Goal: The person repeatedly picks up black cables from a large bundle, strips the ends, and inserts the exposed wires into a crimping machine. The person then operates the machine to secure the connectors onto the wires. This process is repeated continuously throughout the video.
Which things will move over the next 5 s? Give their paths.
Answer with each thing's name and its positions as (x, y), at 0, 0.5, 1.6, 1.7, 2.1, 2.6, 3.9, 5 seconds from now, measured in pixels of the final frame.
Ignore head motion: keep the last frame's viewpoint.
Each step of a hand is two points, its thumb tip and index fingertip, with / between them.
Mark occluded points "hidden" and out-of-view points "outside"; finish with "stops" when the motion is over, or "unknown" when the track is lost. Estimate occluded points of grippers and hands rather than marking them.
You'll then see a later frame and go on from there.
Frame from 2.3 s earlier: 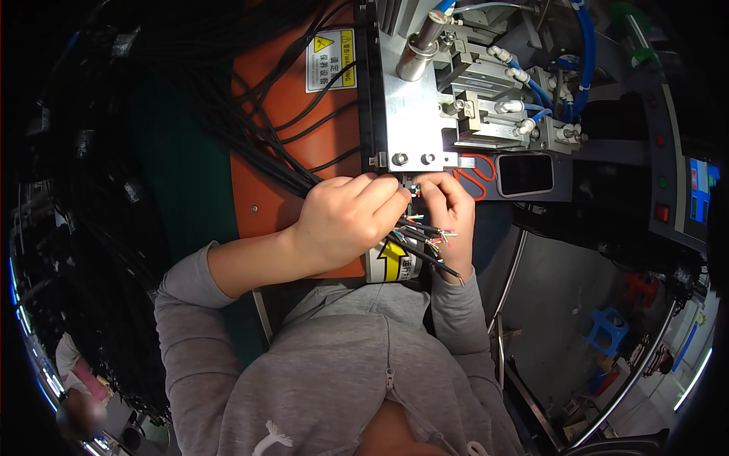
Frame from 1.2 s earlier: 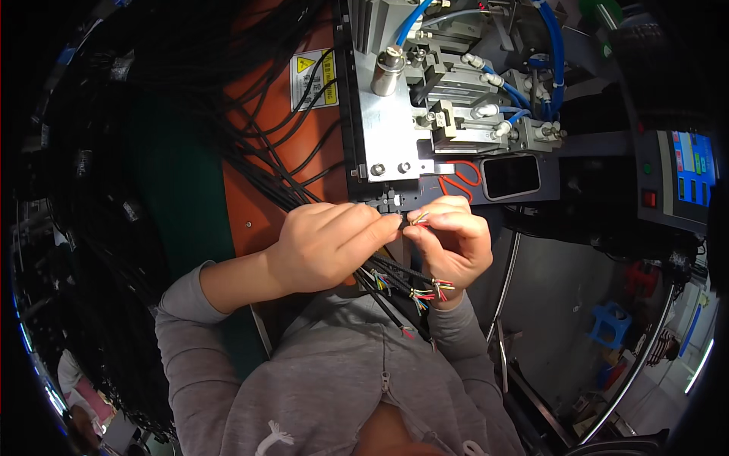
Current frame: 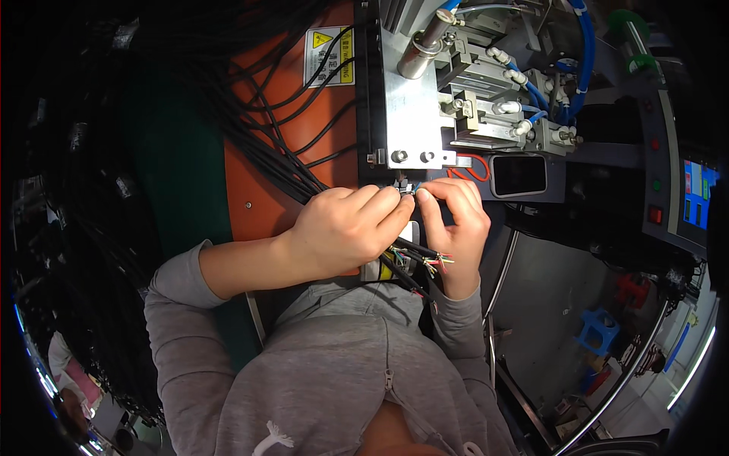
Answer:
bundle of black cables: (301, 186) (297, 183) (290, 174) (291, 173) (290, 182) (293, 180) (298, 189) (295, 175)
left hand: (384, 219)/(406, 198) (387, 207)/(406, 189) (395, 226)/(404, 204) (397, 226)/(401, 207) (387, 217)/(388, 208) (385, 218)/(394, 203) (381, 216)/(395, 195) (401, 232)/(411, 208)
right hand: (421, 192)/(427, 191) (420, 187)/(423, 193) (425, 214)/(442, 203) (413, 208)/(428, 199) (415, 200)/(432, 196) (415, 201)/(432, 203) (422, 189)/(426, 196) (418, 216)/(445, 199)

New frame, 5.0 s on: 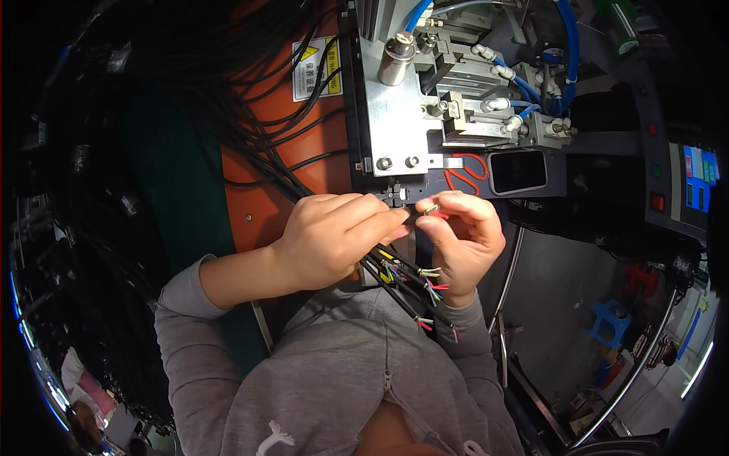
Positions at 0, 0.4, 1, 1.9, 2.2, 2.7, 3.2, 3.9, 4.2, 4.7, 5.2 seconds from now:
left hand: (396, 236)/(404, 213) (388, 231)/(384, 220) (377, 221)/(406, 202) (372, 213)/(386, 195) (351, 214)/(361, 196) (389, 228)/(390, 211) (377, 224)/(375, 221) (378, 221)/(395, 198) (381, 213)/(396, 195) (368, 214)/(382, 196) (390, 233)/(392, 206)
right hand: (412, 220)/(437, 201) (408, 206)/(424, 201) (419, 196)/(422, 193) (416, 189)/(420, 189) (408, 247)/(407, 230) (400, 214)/(418, 202) (404, 210)/(415, 204) (416, 199)/(421, 203) (413, 190)/(416, 196) (413, 193)/(418, 186) (430, 249)/(442, 234)

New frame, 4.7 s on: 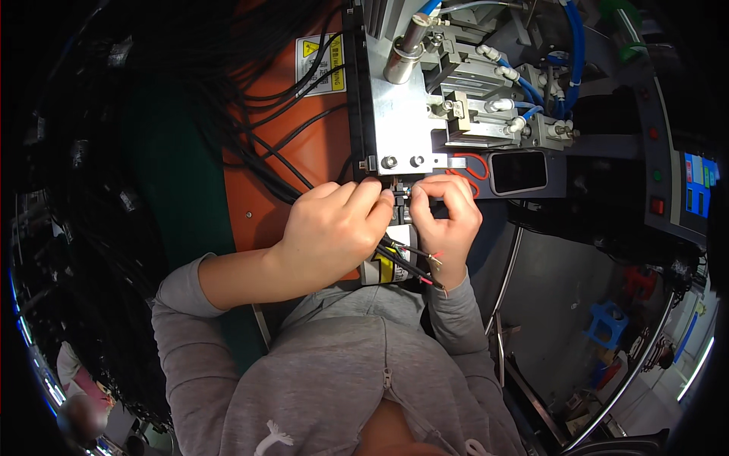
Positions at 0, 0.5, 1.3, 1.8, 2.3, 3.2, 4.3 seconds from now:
left hand: (369, 212)/(383, 195) (391, 232)/(394, 205) (399, 230)/(400, 215) (377, 220)/(396, 203) (379, 217)/(405, 196) (357, 209)/(366, 187) (380, 218)/(386, 211)
right hand: (414, 192)/(420, 186) (431, 249)/(443, 234) (403, 221)/(421, 206) (415, 218)/(426, 217) (416, 195)/(420, 195) (381, 236)/(382, 221) (407, 205)/(423, 203)

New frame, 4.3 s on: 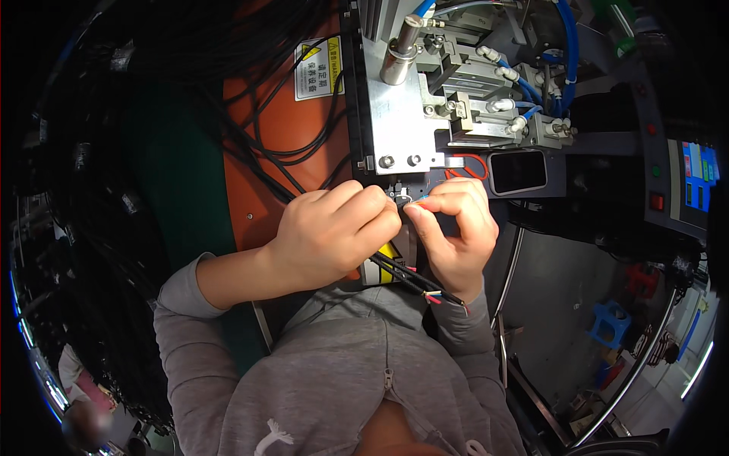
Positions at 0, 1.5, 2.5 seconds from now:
left hand: (379, 217)/(385, 210) (383, 212)/(403, 193) (383, 226)/(388, 203)
right hand: (406, 205)/(421, 202) (416, 192)/(419, 195) (457, 249)/(474, 237)

